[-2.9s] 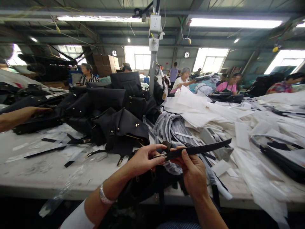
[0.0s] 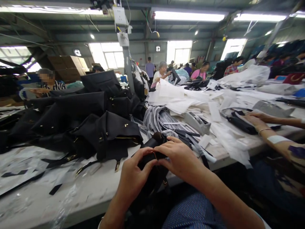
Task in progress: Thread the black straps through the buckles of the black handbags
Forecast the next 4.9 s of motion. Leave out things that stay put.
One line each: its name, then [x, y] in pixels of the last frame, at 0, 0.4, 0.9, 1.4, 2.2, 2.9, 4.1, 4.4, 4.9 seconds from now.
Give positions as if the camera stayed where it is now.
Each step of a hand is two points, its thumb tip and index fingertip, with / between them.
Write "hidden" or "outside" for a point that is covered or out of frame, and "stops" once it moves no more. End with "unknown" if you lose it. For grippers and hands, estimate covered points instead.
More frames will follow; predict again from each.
black handbag with gold buckles: [153, 170] [143, 180] [141, 184] [147, 180] [145, 176] [144, 175] [143, 172] [146, 178] [142, 174]
black strap with plastic wrap: [163, 155] [159, 157] [137, 153] [172, 150] [168, 141] [162, 140] [160, 139] [165, 142] [148, 159]
left hand: [156, 160]/[154, 151] [106, 168]/[101, 164] [103, 157]/[97, 153] [145, 172]/[146, 162] [144, 169]/[138, 158] [147, 178]/[141, 163] [143, 179]/[137, 167] [137, 181]/[134, 170] [100, 199]/[98, 194]
right hand: [157, 164]/[153, 154] [158, 163]/[156, 154] [143, 168]/[134, 151] [188, 109]/[183, 118] [159, 164]/[167, 173] [148, 164]/[155, 169] [144, 177]/[145, 170] [152, 176]/[148, 172] [150, 165]/[145, 158]

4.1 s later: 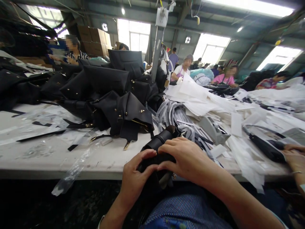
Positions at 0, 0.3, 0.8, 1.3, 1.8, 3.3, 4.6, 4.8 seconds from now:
black handbag with gold buckles: [158, 159] [159, 165] [154, 160] [164, 164] [171, 168] [170, 168] [161, 172] [161, 174]
black strap with plastic wrap: [183, 134] [186, 138] [162, 149] [175, 138] [204, 126] [194, 118] [181, 111] [182, 111]
left hand: [157, 165]/[153, 152] [151, 164]/[149, 154] [111, 168]/[109, 163] [170, 147]/[171, 143] [176, 140]/[178, 139] [179, 137]/[173, 126] [164, 147]/[162, 142] [160, 150]/[159, 145]
right hand: [159, 164]/[161, 157] [166, 165]/[162, 161] [166, 155]/[162, 147] [183, 141]/[177, 133] [201, 131]/[185, 132] [176, 146]/[170, 133] [161, 154]/[162, 141] [166, 160]/[165, 153]

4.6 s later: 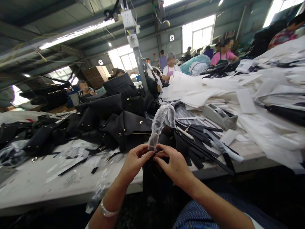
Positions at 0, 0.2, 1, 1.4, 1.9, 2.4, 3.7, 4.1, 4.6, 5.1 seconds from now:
black handbag with gold buckles: [157, 175] [156, 177] [164, 170] [168, 168] [168, 164] [163, 161] [155, 163] [154, 164] [153, 166] [152, 169]
black strap with plastic wrap: [163, 114] [163, 115] [162, 115] [151, 115] hidden hidden [107, 161] [107, 163] [104, 168] [100, 171]
left hand: [154, 152]/[155, 146] [152, 155]/[153, 150] [153, 165]/[156, 151] [152, 174]/[153, 169] unknown
right hand: [156, 158]/[154, 147] [159, 162]/[157, 157] [164, 175]/[164, 176] [170, 173]/[169, 172] [184, 157]/[177, 140] [181, 149]/[180, 143] [173, 152]/[176, 161] [171, 152]/[173, 160] [167, 154]/[171, 163] [168, 156]/[172, 165]

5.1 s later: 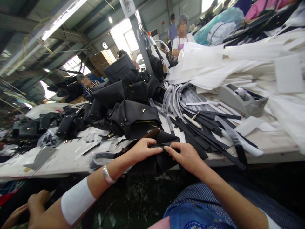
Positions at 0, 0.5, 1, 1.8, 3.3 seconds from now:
black handbag with gold buckles: [149, 159] [149, 159] [150, 158] [148, 158] [140, 162]
black strap with plastic wrap: [98, 161] [97, 161] [97, 167] [97, 164] [95, 171]
white-handled awl: [191, 121] [191, 121] [191, 121] [189, 114] [177, 159]
right hand: [166, 147]/[171, 156] [167, 147]/[171, 156] [166, 149]/[170, 158] [191, 115]/[191, 115] [166, 157]/[164, 156]

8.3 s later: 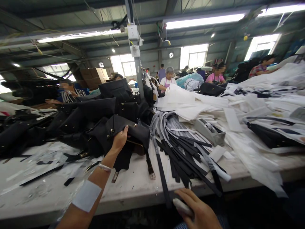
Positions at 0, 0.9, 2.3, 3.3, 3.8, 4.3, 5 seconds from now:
white-handled awl: [182, 207] hidden [176, 168] stops
black handbag with gold buckles: [129, 137] [132, 157] [133, 160] [135, 161] stops
black strap with plastic wrap: hidden hidden [170, 125] [154, 137] [142, 146] [139, 142] [146, 144]
left hand: [128, 126]/[130, 133] [154, 167]/[157, 171] [154, 154]/[155, 148] unknown
right hand: [183, 207]/[174, 191] [163, 166]/[167, 151] [172, 129]/[170, 136] unknown

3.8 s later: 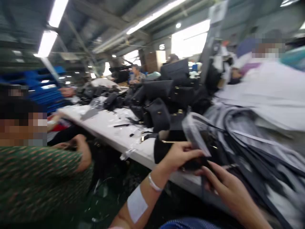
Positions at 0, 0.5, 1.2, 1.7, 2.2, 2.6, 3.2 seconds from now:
black strap with plastic wrap: [194, 134] [192, 128] [199, 133] [270, 180] outside outside outside
left hand: [203, 153]/[201, 151] [197, 143]/[195, 145] [206, 157]/[205, 158] [230, 191]/[231, 201] outside outside [224, 228]/outside
right hand: [205, 173]/[200, 175] [244, 202]/[237, 215] [229, 192]/[216, 195] [247, 186]/[229, 180] outside/[304, 228] outside outside

